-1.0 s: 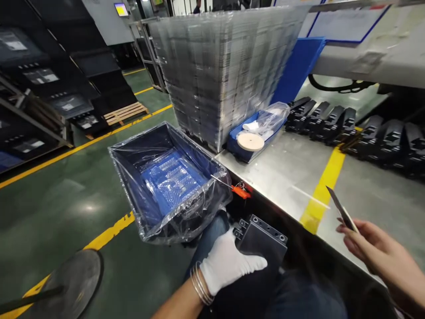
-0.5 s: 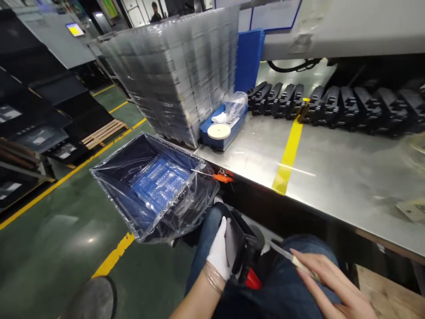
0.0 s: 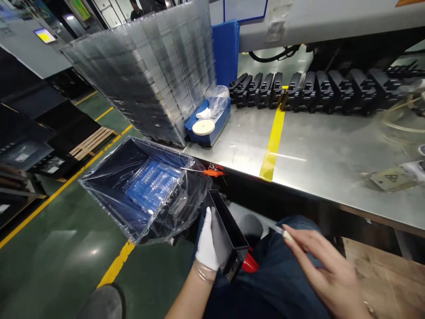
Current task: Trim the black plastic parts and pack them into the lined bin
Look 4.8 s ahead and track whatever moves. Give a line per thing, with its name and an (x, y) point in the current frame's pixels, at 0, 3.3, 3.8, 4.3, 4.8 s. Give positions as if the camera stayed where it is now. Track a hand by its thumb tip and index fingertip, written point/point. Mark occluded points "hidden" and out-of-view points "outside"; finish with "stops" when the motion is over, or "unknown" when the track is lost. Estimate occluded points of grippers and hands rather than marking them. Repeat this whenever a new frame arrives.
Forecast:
black plastic housing part: (227, 236) hidden (226, 248) (228, 250) (230, 253)
metal trimming knife: (284, 234) (262, 252) (248, 238) (258, 222) (254, 234)
right hand: (289, 246)/(278, 236) (270, 257)/(263, 257) (265, 252)/(251, 239) (270, 239)/(258, 226) (273, 244)/(258, 229)

